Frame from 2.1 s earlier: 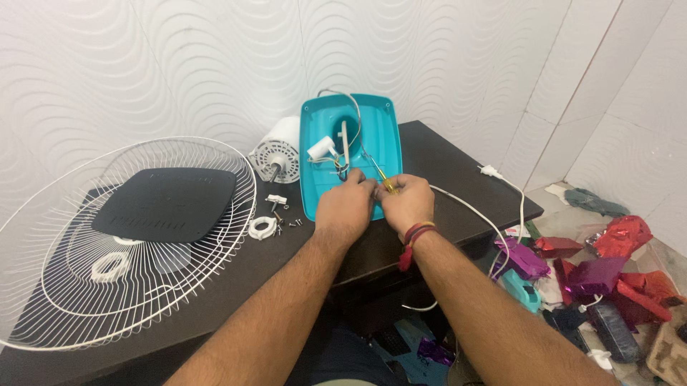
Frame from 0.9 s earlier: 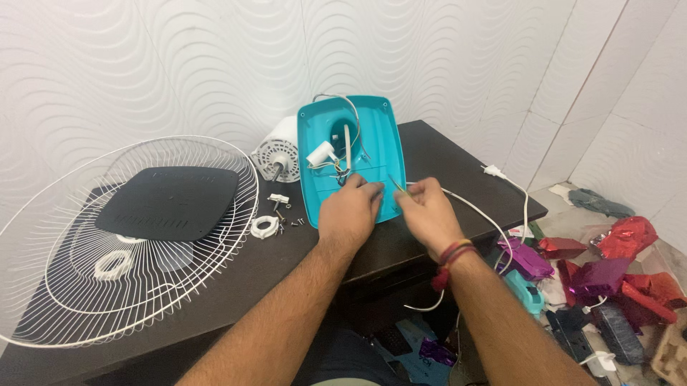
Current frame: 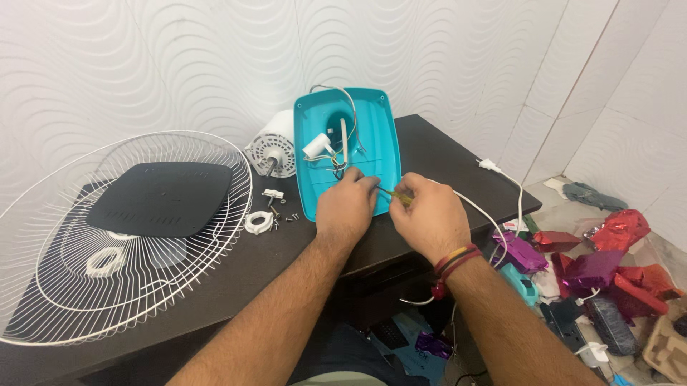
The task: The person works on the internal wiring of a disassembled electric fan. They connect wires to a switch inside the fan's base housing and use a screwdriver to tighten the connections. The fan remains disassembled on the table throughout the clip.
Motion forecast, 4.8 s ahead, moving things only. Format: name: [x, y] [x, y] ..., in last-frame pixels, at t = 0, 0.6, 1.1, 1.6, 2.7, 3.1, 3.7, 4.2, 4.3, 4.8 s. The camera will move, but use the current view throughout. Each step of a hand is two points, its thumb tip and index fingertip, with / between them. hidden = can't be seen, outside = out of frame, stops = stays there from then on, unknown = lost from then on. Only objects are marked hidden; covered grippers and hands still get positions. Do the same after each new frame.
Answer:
yellow-handled screwdriver: [399, 196] [398, 194] [399, 192] [397, 188] [389, 183] stops
left hand: [376, 191]/[376, 182] [336, 201]/[323, 196] [313, 192]/[296, 164] [322, 200]/[302, 164] [324, 206]/[304, 164] [325, 209]/[304, 166] [322, 205]/[303, 165] [322, 206]/[302, 167] [322, 207]/[302, 167] [326, 208]/[323, 174]
right hand: [396, 198]/[400, 194] [396, 195]/[403, 192] [397, 193]/[405, 192] [394, 190]/[405, 190] [401, 186]/[402, 174] [404, 181]/[408, 180] [404, 189]/[405, 187] [405, 194]/[405, 193] [400, 189]/[407, 187] [406, 191]/[408, 195]

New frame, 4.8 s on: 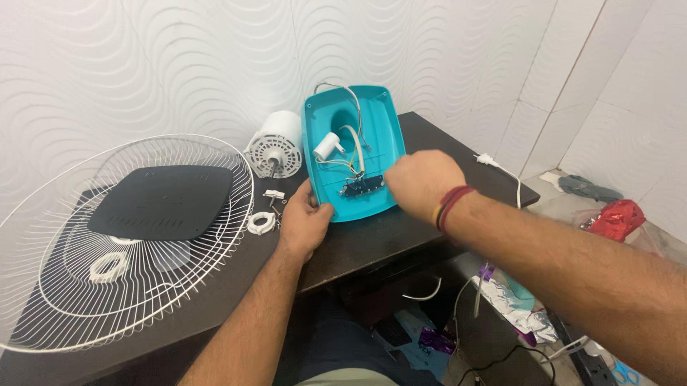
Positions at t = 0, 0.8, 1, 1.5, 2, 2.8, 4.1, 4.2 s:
right hand: [409, 188]/[411, 191] [407, 189]/[409, 192] [403, 191]/[404, 195] [414, 184]/[412, 182] [398, 182]/[408, 181] [408, 187]/[407, 178] [396, 184]/[409, 183] [397, 181]/[411, 175]

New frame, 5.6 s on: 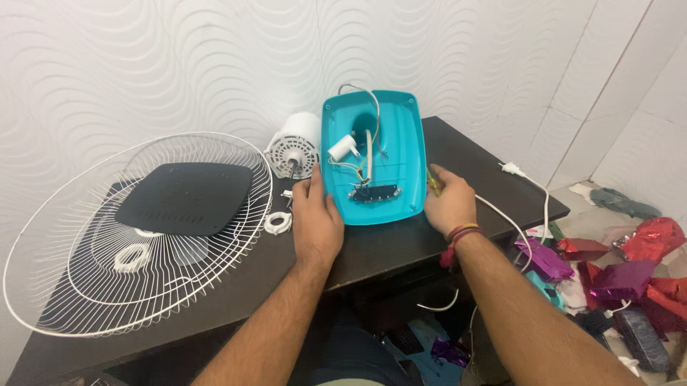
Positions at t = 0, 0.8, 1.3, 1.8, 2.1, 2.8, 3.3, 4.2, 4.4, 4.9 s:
yellow-handled screwdriver: [433, 182] [428, 186] [438, 199] stops
teal fan base housing: [374, 157] [353, 162] [348, 162] [348, 162] [348, 162] [348, 162] [348, 162] [348, 162] [348, 162] hidden
black vented base cover: [185, 198] [185, 198] [189, 193] [184, 192] [178, 182] [244, 133] [312, 92] [369, 152] [365, 154] [363, 160]
left hand: [328, 196]/[313, 163] [326, 215]/[312, 175] [243, 224]/[233, 190] [221, 223]/[230, 208] [208, 193]/[217, 175] [304, 179]/[302, 186] [284, 203]/[293, 193] [332, 195]/[320, 183] [330, 201]/[315, 194] [325, 200]/[311, 196]
right hand: [430, 187]/[433, 168] [441, 184]/[436, 175] [338, 209]/[331, 205] [331, 215]/[323, 211] [333, 208]/[326, 201] [347, 137]/[333, 150] [352, 143]/[363, 117] [402, 186]/[423, 174] [399, 183]/[417, 169] [398, 188]/[420, 179]

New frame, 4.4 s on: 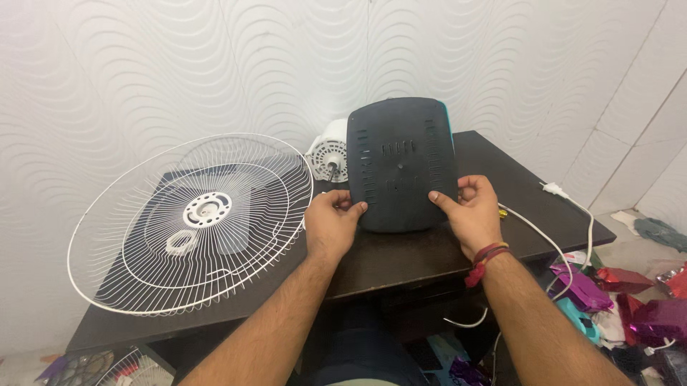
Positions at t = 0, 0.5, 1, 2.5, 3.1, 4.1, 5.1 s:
left hand: [363, 208]/[348, 200] [357, 206]/[343, 202] [358, 206]/[346, 193] [360, 209]/[348, 185] [364, 212]/[353, 184] [367, 207]/[356, 191] [338, 211]/[334, 214]
right hand: [433, 194]/[452, 182] [431, 199]/[454, 192] [431, 201]/[456, 187] [438, 137]/[430, 141] [460, 204]/[465, 195] [432, 200]/[443, 183] [435, 202]/[448, 185]

